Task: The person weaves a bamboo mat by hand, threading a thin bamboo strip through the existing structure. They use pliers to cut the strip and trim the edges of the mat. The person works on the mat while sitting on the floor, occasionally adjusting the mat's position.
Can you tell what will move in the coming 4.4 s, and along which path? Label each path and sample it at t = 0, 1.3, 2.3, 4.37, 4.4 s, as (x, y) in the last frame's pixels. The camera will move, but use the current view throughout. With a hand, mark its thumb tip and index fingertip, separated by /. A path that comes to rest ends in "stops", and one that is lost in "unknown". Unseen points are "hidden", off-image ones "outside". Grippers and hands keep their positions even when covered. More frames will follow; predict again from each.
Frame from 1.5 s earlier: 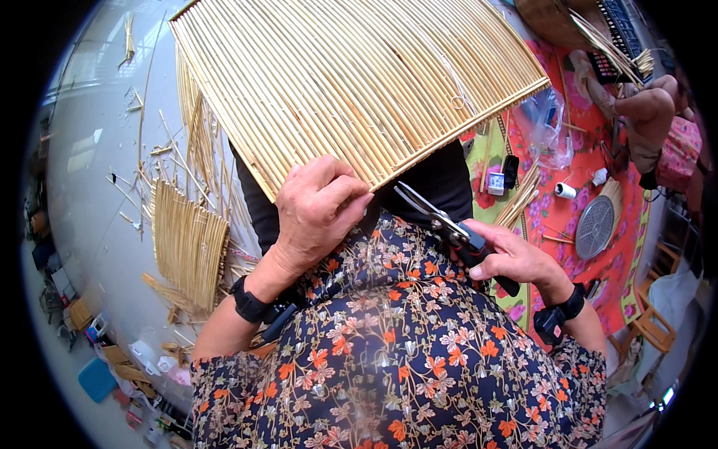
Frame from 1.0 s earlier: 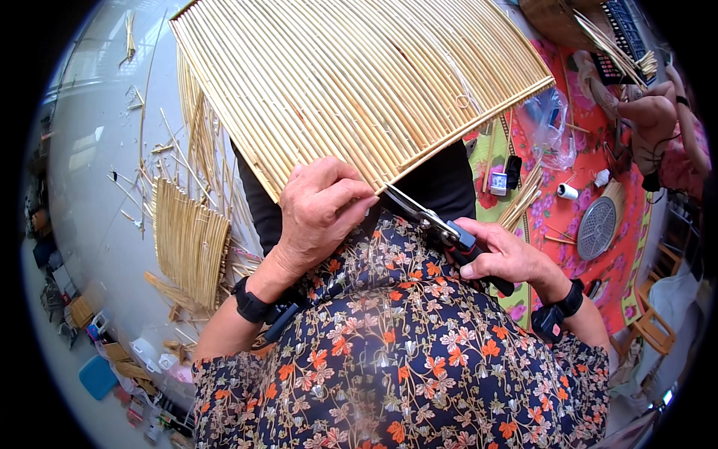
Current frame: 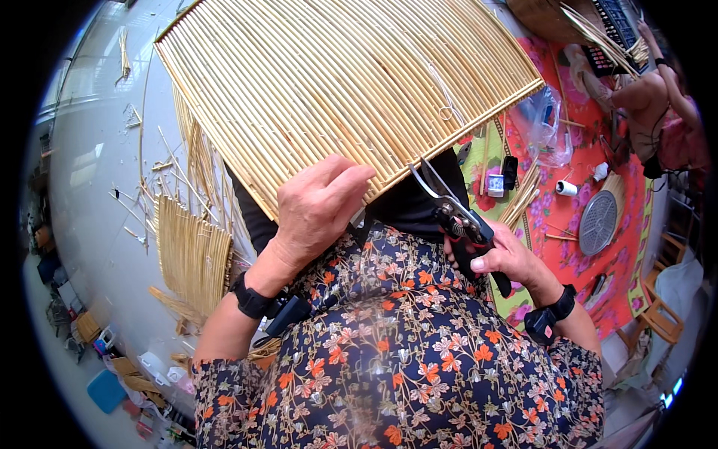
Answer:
black and red cutting pliers: (458, 221) (451, 233) (490, 202) stops
left hand: (362, 188)/(368, 174) (375, 185)/(376, 181) (364, 182)/(369, 177) (373, 175)/(383, 165) (370, 174)/(380, 163)
right hand: (473, 267)/(447, 236) (455, 266)/(441, 256) (500, 240)/(473, 207) (520, 255)/(469, 215) (518, 256)/(469, 216)

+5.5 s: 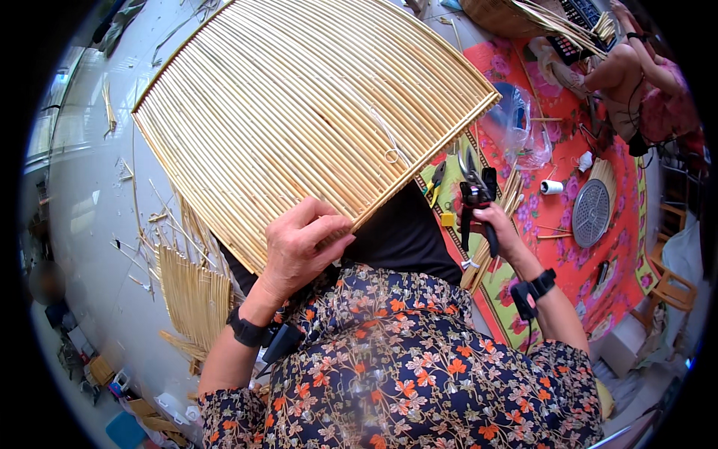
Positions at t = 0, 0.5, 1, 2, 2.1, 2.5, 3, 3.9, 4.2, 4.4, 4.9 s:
large woven bamboo mat: (312, 112) (319, 106) (326, 95) (320, 100) (313, 99) (306, 127) (364, 107) (439, 116) (448, 130) (444, 132) (453, 139)
black and red cutting pliers: (476, 200) (456, 187) (442, 188) hidden hidden hidden hidden hidden hidden hidden hidden
left hand: (345, 238)/(347, 223) (330, 244)/(336, 224) (330, 245)/(344, 220) (334, 237)/(348, 213) (335, 234)/(349, 212) (302, 249)/(296, 213) (255, 257)/(252, 251) (238, 188)/(225, 180) (215, 187)/(197, 181) (207, 199)/(194, 194) (207, 199)/(205, 198)
right hand: (474, 209)/(462, 204) (445, 199)/(463, 192) (433, 201)/(463, 190) (491, 112)/(436, 93) (478, 110)/(441, 96) (436, 151)/(429, 144) (485, 219)/(476, 203) (521, 257)/(514, 243) (519, 266)/(509, 253) (516, 267)/(505, 256) (518, 270)/(509, 259)

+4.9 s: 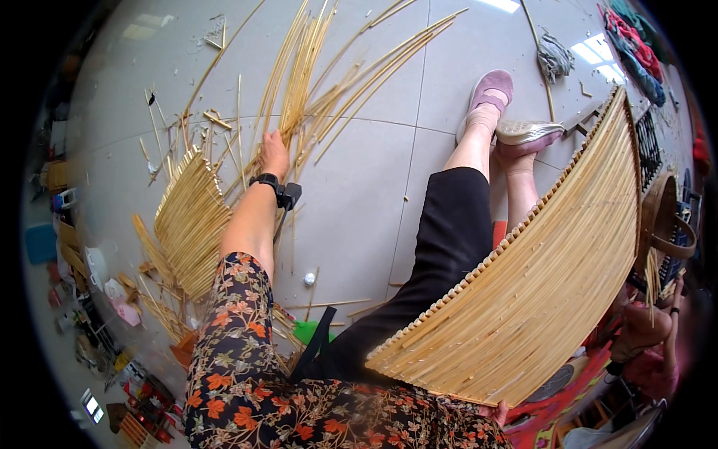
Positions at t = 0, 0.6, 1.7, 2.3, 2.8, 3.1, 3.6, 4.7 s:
large woven bamboo mat: (533, 281) (532, 273) (525, 233) (545, 254) (550, 280) (550, 282) (545, 274) (536, 258)
small bunch of thin bamboo strips: (280, 73) (275, 68) (263, 157) (278, 81) (278, 81) (275, 80) (275, 88) (276, 102)
left hand: (279, 138)/(277, 134) (292, 153)/(291, 148) (272, 222)/(277, 217) (302, 187)/(303, 185) (269, 169)/(263, 166) (268, 169)/(266, 169) (276, 169)/(272, 172) (281, 195)/(288, 196)
right hand: (505, 401)/(502, 387) (506, 393)/(503, 379) (511, 364)/(509, 348) (516, 371)/(514, 356) (532, 284)/(525, 266) (533, 254)/(524, 237) (536, 280)/(528, 262) (514, 385)/(512, 370)

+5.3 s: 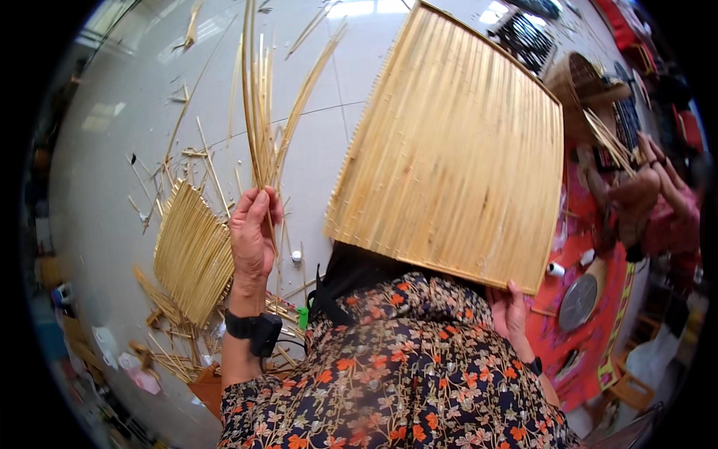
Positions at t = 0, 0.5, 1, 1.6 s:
large woven bamboo mat: (460, 152) (462, 158) (452, 173) (452, 173)
small bunch of thin bamboo strips: (251, 107) (344, 99) (305, 89) (309, 108)
left hand: (266, 195)/(273, 191) (321, 184)/(329, 179) (305, 183)/(308, 180) (292, 212)/(290, 210)
right hand: (511, 283)/(505, 273) (506, 283)/(499, 274) (490, 303)/(478, 291) (439, 207)/(429, 205)

